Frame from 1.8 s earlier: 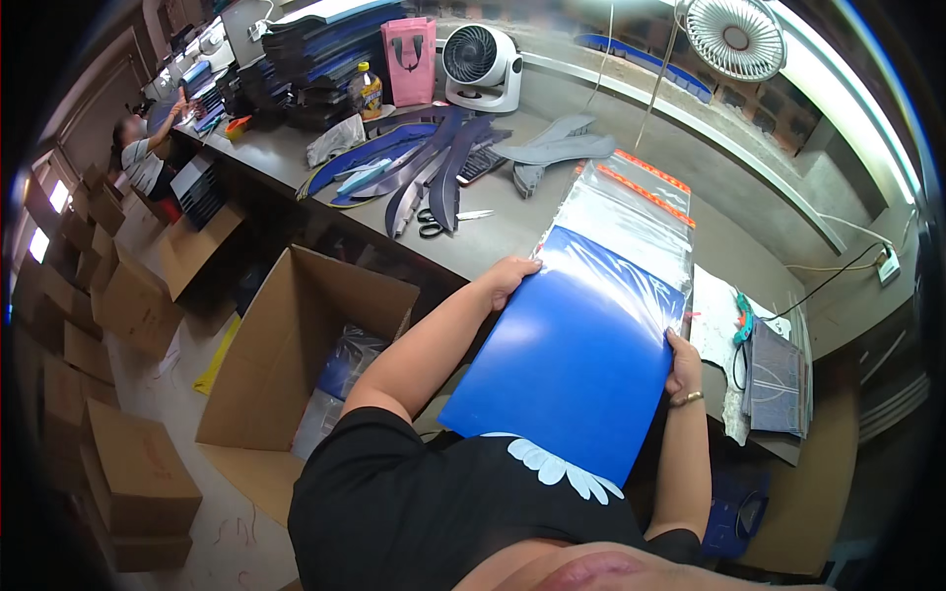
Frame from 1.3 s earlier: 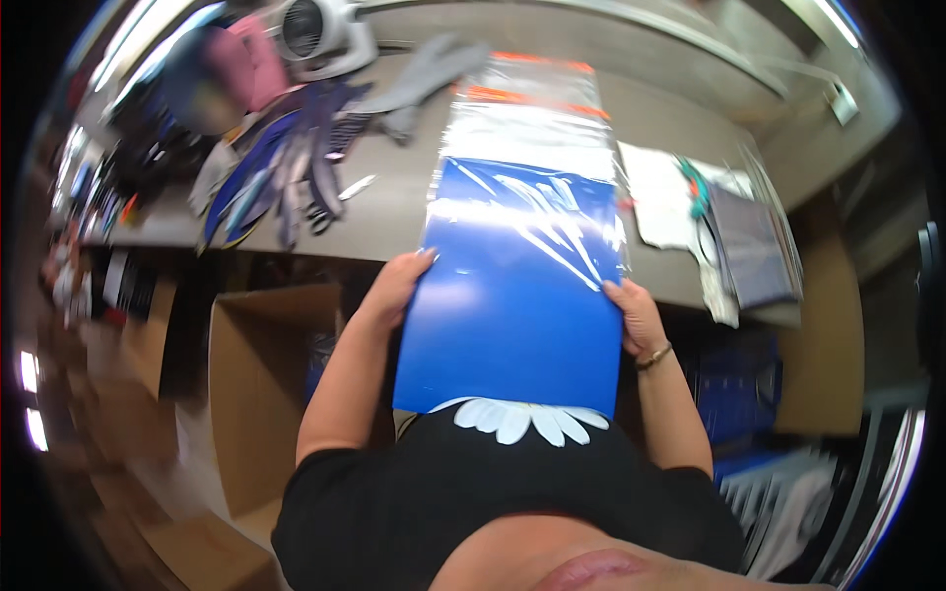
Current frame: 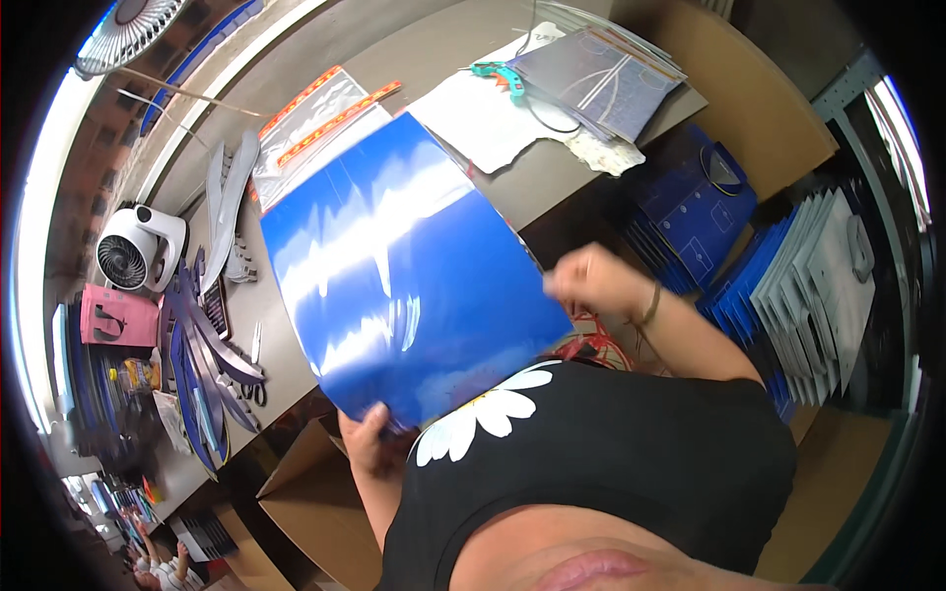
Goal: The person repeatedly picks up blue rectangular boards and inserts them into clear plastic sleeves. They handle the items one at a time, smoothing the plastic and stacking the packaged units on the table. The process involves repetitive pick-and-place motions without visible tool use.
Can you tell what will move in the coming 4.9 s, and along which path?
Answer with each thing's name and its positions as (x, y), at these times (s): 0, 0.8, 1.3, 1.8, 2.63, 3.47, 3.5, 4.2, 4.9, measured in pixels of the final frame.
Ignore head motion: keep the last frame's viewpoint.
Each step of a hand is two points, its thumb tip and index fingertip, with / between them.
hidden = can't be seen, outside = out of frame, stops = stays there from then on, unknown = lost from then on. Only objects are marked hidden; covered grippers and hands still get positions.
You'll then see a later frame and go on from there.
blue shirt-print board: (406, 273) (368, 221) (345, 227) (345, 227) (345, 227) (365, 227) (365, 229) (371, 257) (349, 256)
clear plastic sleeve with orange header: (387, 251) (363, 218) (340, 223) (341, 227) (349, 226) (366, 228) (366, 230) (373, 256) (350, 251)
denim-print sheet: (594, 86) (595, 86) (498, 221) (507, 209) (427, 260) (332, 228) (332, 230) (340, 244) (323, 255)
left hand: (382, 406)/(370, 370) (412, 290)/(388, 249) (401, 286)/(390, 262) (385, 262)/(386, 258) (377, 270)/(385, 255) (408, 296)/(393, 266) (408, 296)/(393, 265) (351, 347)/(357, 300) (336, 354)/(337, 348)
right hand: (546, 288)/(564, 302) (607, 128)/(608, 129) (558, 250)/(568, 220) (551, 256)/(533, 257) (482, 272)/(489, 288) (499, 204)/(499, 199) (498, 205)/(500, 199) (623, 286)/(616, 272) (463, 242)/(459, 257)

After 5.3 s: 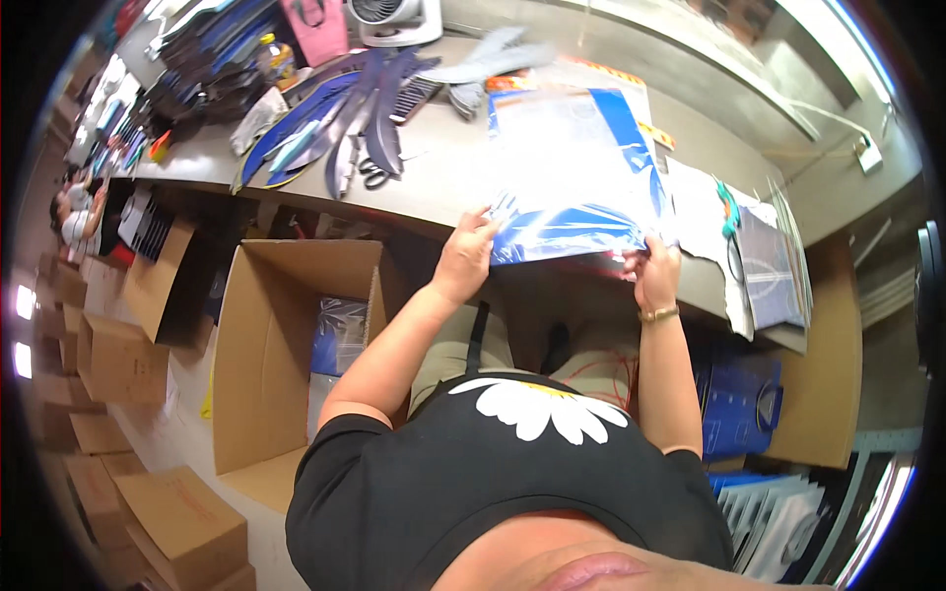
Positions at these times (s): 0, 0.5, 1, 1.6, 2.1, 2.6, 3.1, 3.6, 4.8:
blue shirt-print board: (573, 174) (541, 99) (209, 45) hidden hidden hidden hidden hidden hidden
clear plastic sleeve with orange header: (573, 171) (541, 97) (210, 36) hidden hidden hidden hidden hidden hidden
denim-print sheet: (559, 148) (496, 83) hidden hidden hidden hidden hidden hidden hidden
blue shirt-print board: (739, 402) (739, 402) (739, 402) (739, 402) (739, 402) (739, 402) (738, 405) (740, 402) (650, 251)
clear plastic sleeve with orange header: hidden hidden (592, 184) (592, 184) (592, 184) (592, 184) (592, 184) (589, 194) (561, 159)
left hand: (488, 244)/(508, 218) (518, 236)/(534, 190) (220, 193)/(226, 176) unknown
right hand: (647, 235)/(637, 231) (591, 249)/(599, 205) (549, 324)/(555, 259) (575, 341)/(573, 342) (605, 365)/(615, 342) (789, 455)/(805, 456) (720, 429)/(721, 455) (723, 423)/(720, 445) (587, 294)/(592, 264)

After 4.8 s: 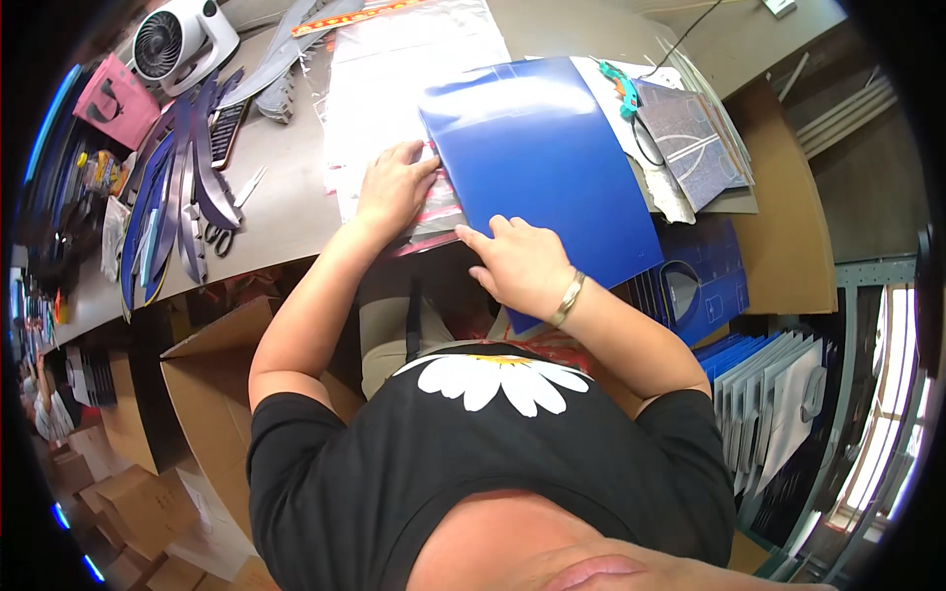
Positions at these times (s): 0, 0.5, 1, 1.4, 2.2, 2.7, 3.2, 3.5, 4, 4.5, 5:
blue shirt-print board: (544, 180) (530, 196) (659, 163) (552, 236) (512, 320) (523, 295) (523, 239) (525, 252) (499, 190) (485, 172) (456, 196)
clear plastic sleeve with orange header: (406, 111) (398, 97) (438, 111) (407, 89) (426, 103) (424, 97) (417, 94) (401, 96) (371, 105) (356, 97) (395, 46)
left hand: (431, 177)/(432, 157) (422, 181)/(419, 162) (413, 166)/(410, 161) (416, 164)/(411, 155) (424, 175)/(418, 169) (417, 176)/(422, 156) (362, 192)/(363, 185) (364, 181)/(355, 149) (319, 171)/(270, 143) (362, 182)/(318, 165) (297, 130)/(321, 116)
right hand: (488, 259)/(480, 222) (592, 135)/(609, 136) (745, 124)/(740, 114) (607, 164)/(587, 159) (549, 217)/(533, 213) (560, 184)/(552, 184) (572, 160)/(578, 152) (434, 257)/(419, 175) (439, 219)/(382, 195) (397, 195)/(386, 162) (562, 39)/(558, 50)

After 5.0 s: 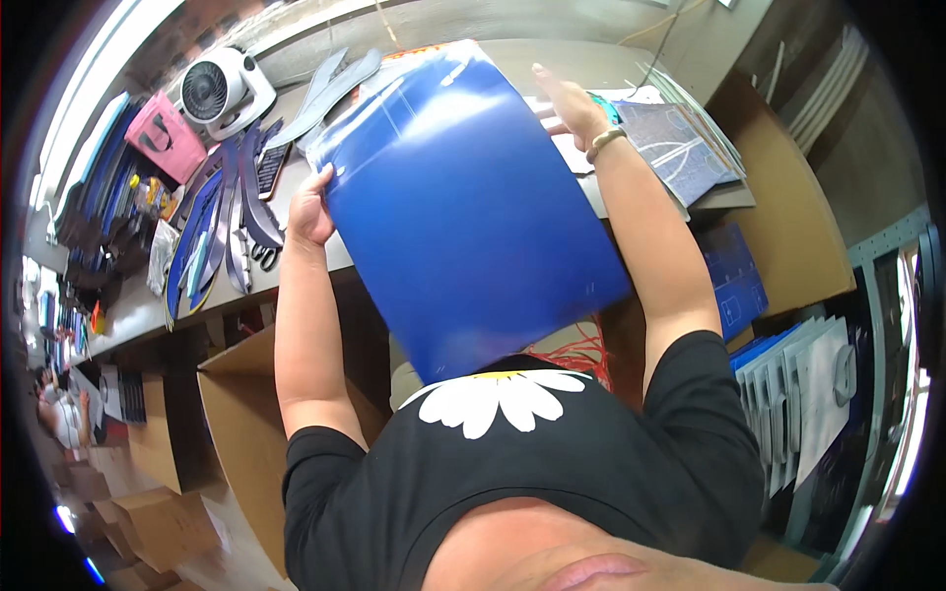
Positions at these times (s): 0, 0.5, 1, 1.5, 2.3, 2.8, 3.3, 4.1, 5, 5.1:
blue shirt-print board: (466, 214) (480, 283) (490, 281) (489, 282) (486, 279) (482, 295) (484, 285) (479, 253) (490, 157) (490, 157)
clear plastic sleeve with orange header: (406, 96) (439, 138) (443, 137) (443, 138) (458, 151) (448, 153) (454, 167) (460, 220) (460, 170) (460, 170)
left hand: (332, 165)/(351, 155) (370, 197)/(386, 197) (390, 206)/(385, 198) (377, 199)/(384, 201) (385, 215)/(388, 210) (369, 217)/(383, 218) (373, 216)/(399, 217) (403, 290)/(407, 280) (404, 215)/(370, 186) (420, 219)/(393, 175)
right hand: (532, 72)/(535, 84) (536, 149)/(530, 153) (545, 160)/(548, 164) (552, 162)/(554, 177) (565, 187)/(567, 207) (562, 197)/(565, 221) (557, 184)/(540, 193) (546, 272)/(533, 273) (656, 186)/(656, 185) (648, 193)/(648, 193)

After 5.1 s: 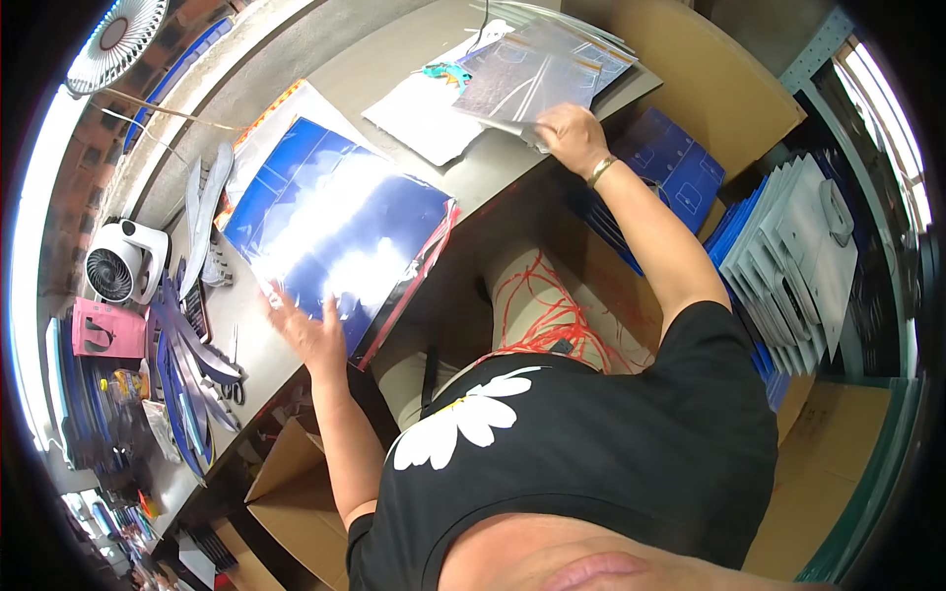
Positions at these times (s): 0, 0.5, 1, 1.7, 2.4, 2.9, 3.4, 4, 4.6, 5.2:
blue shirt-print board: (337, 233) (337, 233) (337, 233) (337, 233) (338, 233) (338, 228) (334, 248) (337, 257) (325, 268) (311, 250)
clear plastic sleeve with orange header: (337, 230) (320, 227) (328, 212) (318, 218) (342, 226) (341, 224) (341, 238) (344, 247) (332, 254) (315, 240)
denim-print sheet: (528, 81) (446, 182) (464, 307) (478, 273) (311, 217) (311, 214) (307, 228) (313, 232) (293, 251) (292, 248)
red adhesive backing strip: hidden hidden hidden hidden (421, 263) (420, 260) (472, 329) (385, 329) (504, 331) hidden
left hand: (328, 295)/(280, 273) (367, 273)/(364, 260) (347, 249)/(346, 249) (350, 248)/(350, 246) (371, 277)/(359, 253) (380, 284)/(361, 253) (356, 280)/(345, 249) (350, 347)/(349, 319) (351, 342)/(346, 329) (314, 346)/(275, 339)
right hand: (537, 135)/(538, 134) (518, 209)/(501, 220) (572, 303)/(555, 308) (551, 286)/(543, 309) (481, 197)/(477, 196) (480, 211)/(481, 203) (596, 315)/(593, 310) (399, 342)/(420, 344) (514, 317)/(512, 302) (384, 225)/(381, 220)

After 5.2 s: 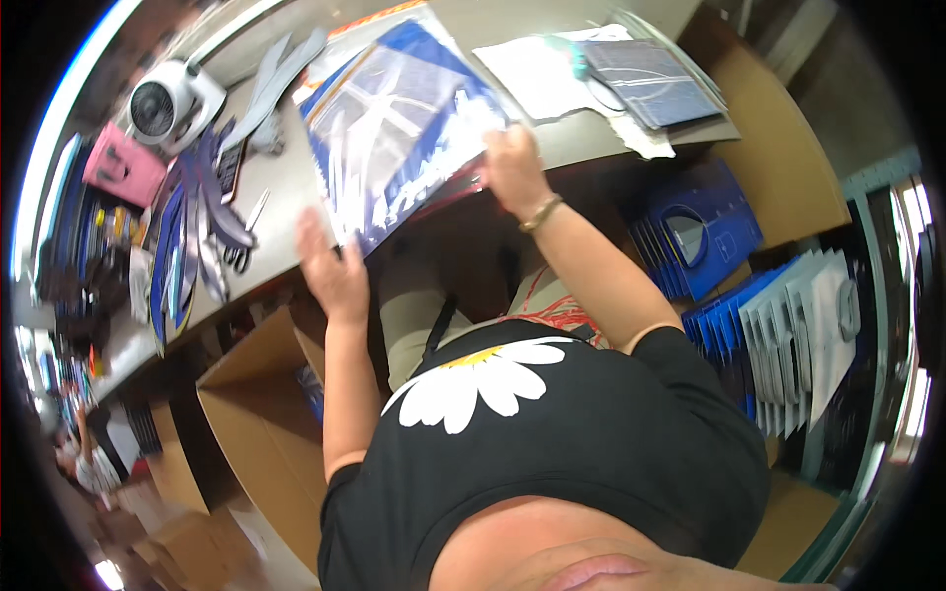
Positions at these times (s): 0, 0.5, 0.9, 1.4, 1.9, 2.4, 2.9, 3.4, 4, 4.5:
blue shirt-print board: (399, 133) (223, 185) (231, 195) (234, 204) stops
clear plastic sleeve with orange header: (399, 130) (223, 180) (232, 192) (233, 201) stops
blue shirt-print board: (705, 225) (705, 225) (703, 222) (647, 239) (581, 183) (659, 117) (591, 200) (530, 233) (526, 228) (519, 225)
left hand: (348, 234)/(312, 212) (202, 270)/(202, 263) (219, 261)/(190, 307) (320, 209)/(258, 198) (487, 244)/(495, 234) (376, 135)/(362, 120) (381, 146)/(378, 143) (396, 164)/(393, 142) (405, 155)/(416, 141) (347, 154)/(340, 139)
right hand: (472, 143)/(468, 139) (545, 197)/(568, 170) (664, 248)/(677, 237) (667, 273)/(669, 256) (750, 184)/(691, 164) (734, 107)/(716, 90) (574, 130)/(557, 133) (529, 130)/(528, 137) (526, 131)/(523, 137) (518, 131)/(519, 136)

